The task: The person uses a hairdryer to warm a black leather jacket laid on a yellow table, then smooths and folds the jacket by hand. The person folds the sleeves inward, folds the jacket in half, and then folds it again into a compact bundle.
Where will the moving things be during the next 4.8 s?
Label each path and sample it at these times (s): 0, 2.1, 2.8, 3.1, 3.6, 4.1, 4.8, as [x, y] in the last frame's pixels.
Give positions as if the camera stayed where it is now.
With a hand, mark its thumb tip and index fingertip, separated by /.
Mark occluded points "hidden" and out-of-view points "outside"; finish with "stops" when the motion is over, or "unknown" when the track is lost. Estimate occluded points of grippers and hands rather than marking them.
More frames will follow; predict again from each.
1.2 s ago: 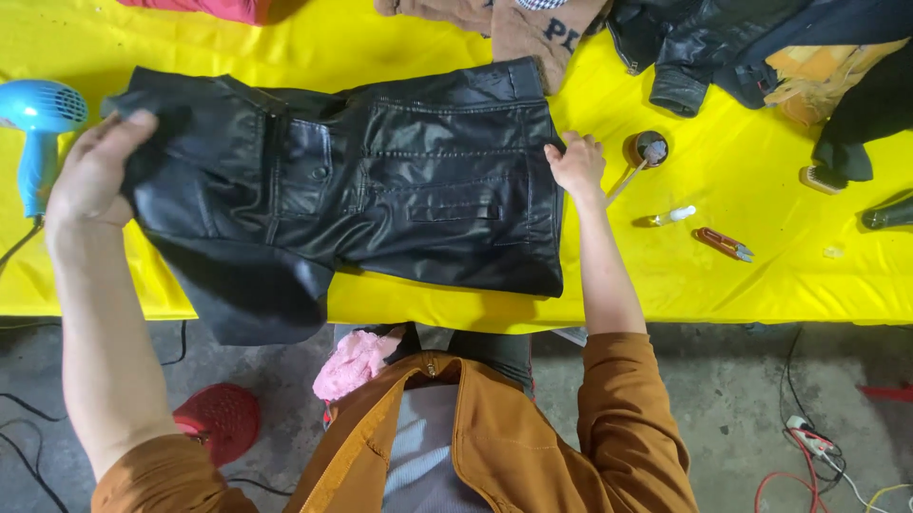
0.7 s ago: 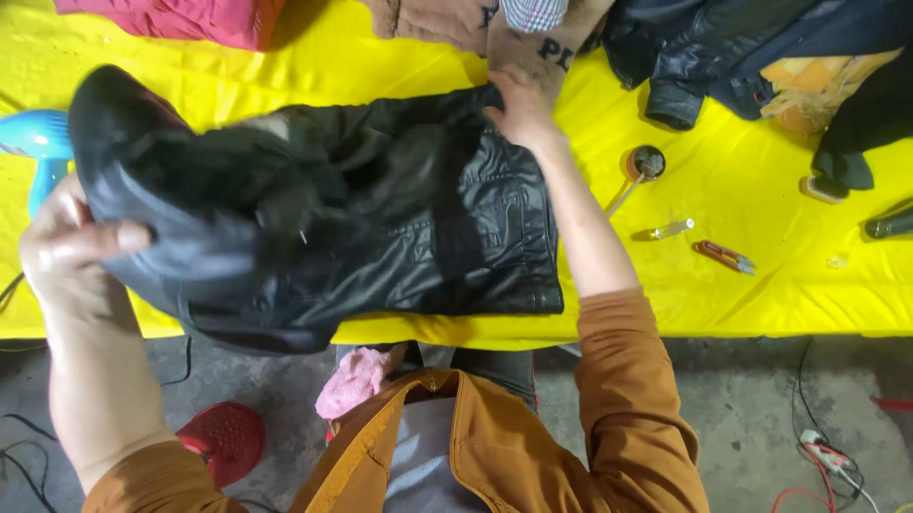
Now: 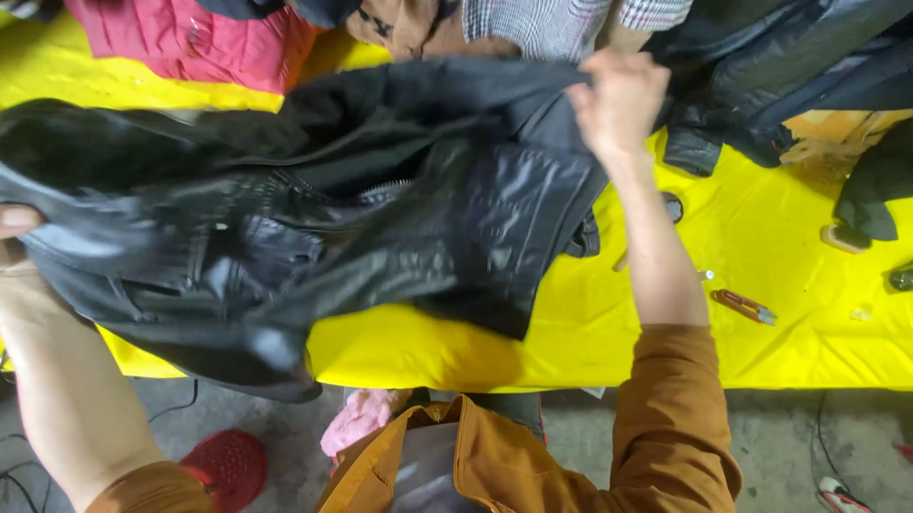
black leather jacket: [314, 214] [336, 237] [372, 259] [357, 232] [318, 210] [341, 226] [342, 221]
left hand: [27, 220]/[38, 182] [113, 274]/[121, 256] [270, 183]/[254, 169] [203, 97]/[194, 88] unknown
right hand: [571, 91]/[580, 70] [588, 283]/[591, 283] [491, 194]/[502, 177] [518, 181]/[525, 156] [501, 237]/[516, 200] [608, 161]/[610, 143] [627, 185]/[630, 182]

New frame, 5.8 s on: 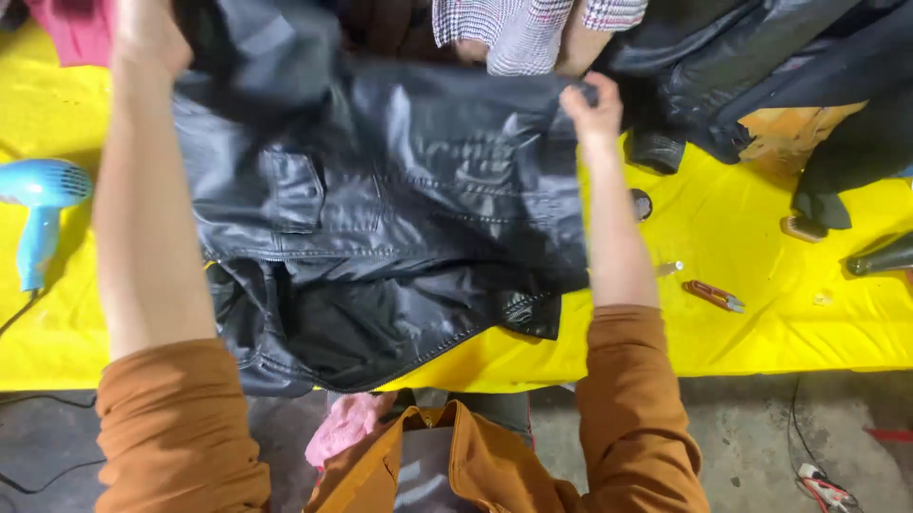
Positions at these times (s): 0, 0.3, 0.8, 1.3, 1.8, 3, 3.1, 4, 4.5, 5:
black leather jacket: [371, 214] [379, 241] [368, 240] [357, 249] [365, 254] [370, 224] [370, 224] [372, 213] [355, 218] [347, 250]
left hand: outside/[230, 3] [258, 49]/[272, 97] unknown
right hand: [565, 93]/[583, 77] [548, 119]/[564, 122] [536, 132]/[556, 112] [441, 365]/[430, 361] [456, 359]/[446, 323] [551, 149]/[560, 139] [552, 138]/[569, 129] [558, 101]/[569, 88] [534, 269]/[540, 250] [558, 259]/[555, 258]

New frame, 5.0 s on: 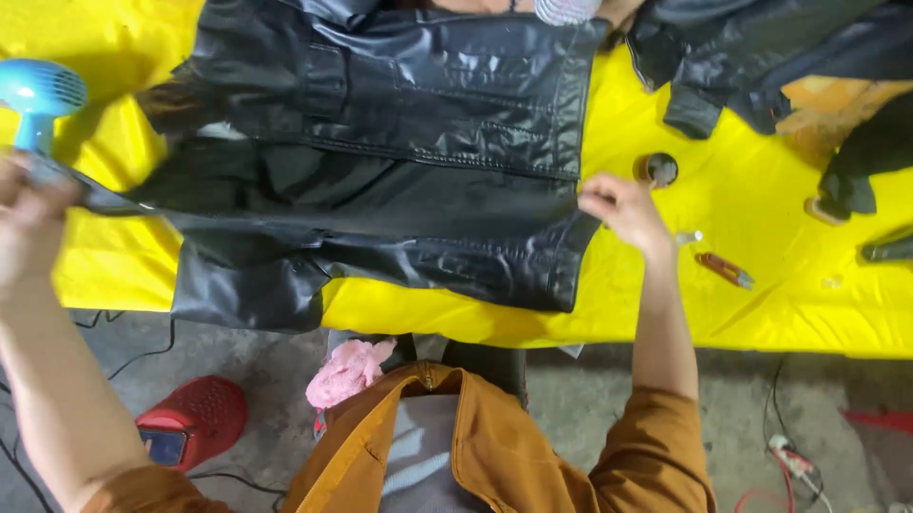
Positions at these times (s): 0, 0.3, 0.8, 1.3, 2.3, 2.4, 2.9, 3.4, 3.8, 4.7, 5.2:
black leather jacket: [364, 171] [369, 161] [377, 144] [383, 122] [378, 139] [378, 136] [372, 136] [368, 134] [368, 151] [367, 180] [383, 141]
left hand: [73, 183]/[66, 165] [160, 107]/[120, 93] outside outside [218, 112]/[163, 77] [202, 100]/[140, 63] [167, 56]/[142, 47] [192, 320]/[195, 312] [254, 336]/[220, 311] [228, 143]/[260, 147] [326, 164]/[328, 155]
right hand: [578, 200]/[575, 199] [541, 173]/[541, 175] [569, 43]/[602, 29] [597, 2]/[602, 4] [530, 166]/[534, 167] [534, 162]/[536, 163] [530, 141]/[531, 138] [420, 187]/[419, 159] [351, 220]/[343, 176] [341, 365]/[347, 372] [599, 216]/[547, 183]

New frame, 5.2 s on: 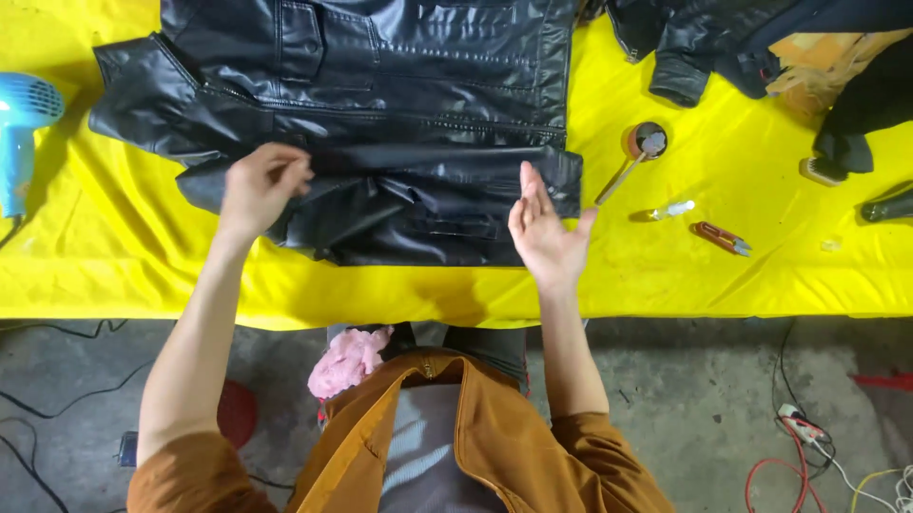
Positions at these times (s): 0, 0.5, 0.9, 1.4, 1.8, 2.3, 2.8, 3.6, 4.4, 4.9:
black leather jacket: [364, 135] [351, 131] [349, 126] [353, 136] [352, 136] [354, 118] [346, 137] [339, 104] [345, 127] [343, 118]
left hand: [308, 163]/[310, 154] [225, 158]/[216, 167] [243, 128]/[214, 149] [326, 246]/[321, 234] [316, 281]/[302, 258] [274, 93]/[284, 98] outside outside outside outside
right hand: [592, 197]/[536, 167] [499, 146]/[513, 148] [474, 124]/[490, 99] [536, 179]/[529, 155] [539, 208]/[541, 182] [502, 112]/[505, 94] outside outside outside outside

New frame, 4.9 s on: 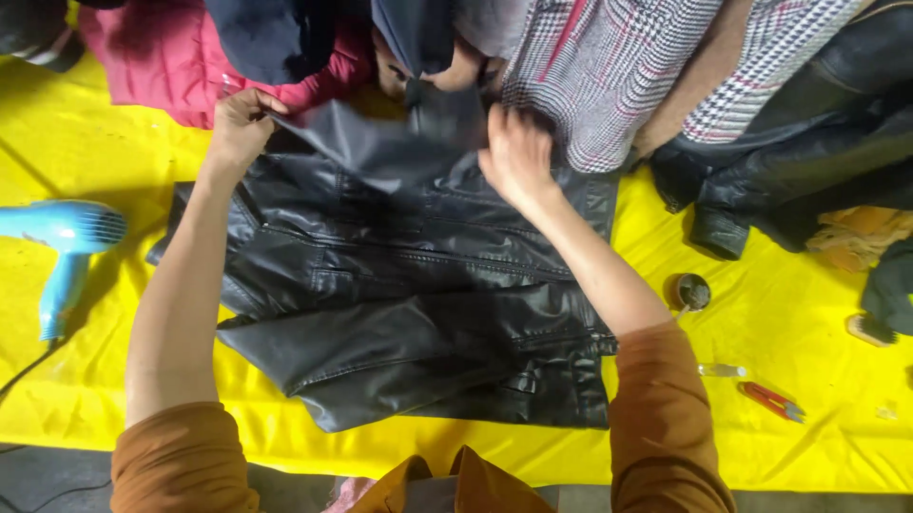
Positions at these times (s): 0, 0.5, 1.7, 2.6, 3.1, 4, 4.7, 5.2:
left hand: [272, 121]/[287, 111] [278, 125]/[308, 115] [394, 198]/[388, 164] [335, 189]/[309, 137] [348, 138]/[337, 134] [354, 126]/[336, 123] [287, 185]/[277, 133] unknown
right hand: [478, 154]/[498, 112] [464, 155]/[453, 151] [519, 307]/[531, 265] [512, 270]/[514, 229] [507, 189]/[512, 172] [514, 181]/[526, 158] [556, 175]/[555, 132] [594, 221]/[601, 206]

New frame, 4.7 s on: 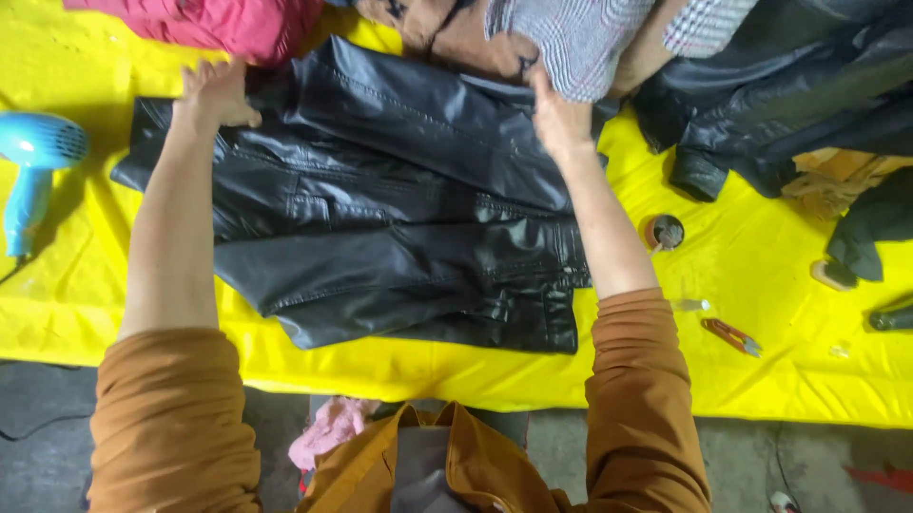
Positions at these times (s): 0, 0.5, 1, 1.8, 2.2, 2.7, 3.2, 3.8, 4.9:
black leather jacket: [378, 207] [376, 209] [367, 278] [364, 291] [365, 279] [370, 273] [366, 277] [361, 257] [353, 271]
right hand: [539, 111]/[539, 63] [572, 157]/[580, 141] [556, 338]/[544, 332] [475, 292]/[486, 249] [453, 323]/[467, 282] [449, 263]/[465, 228] [498, 258]/[524, 227] [422, 230]/[438, 196] [537, 275]/[560, 249]

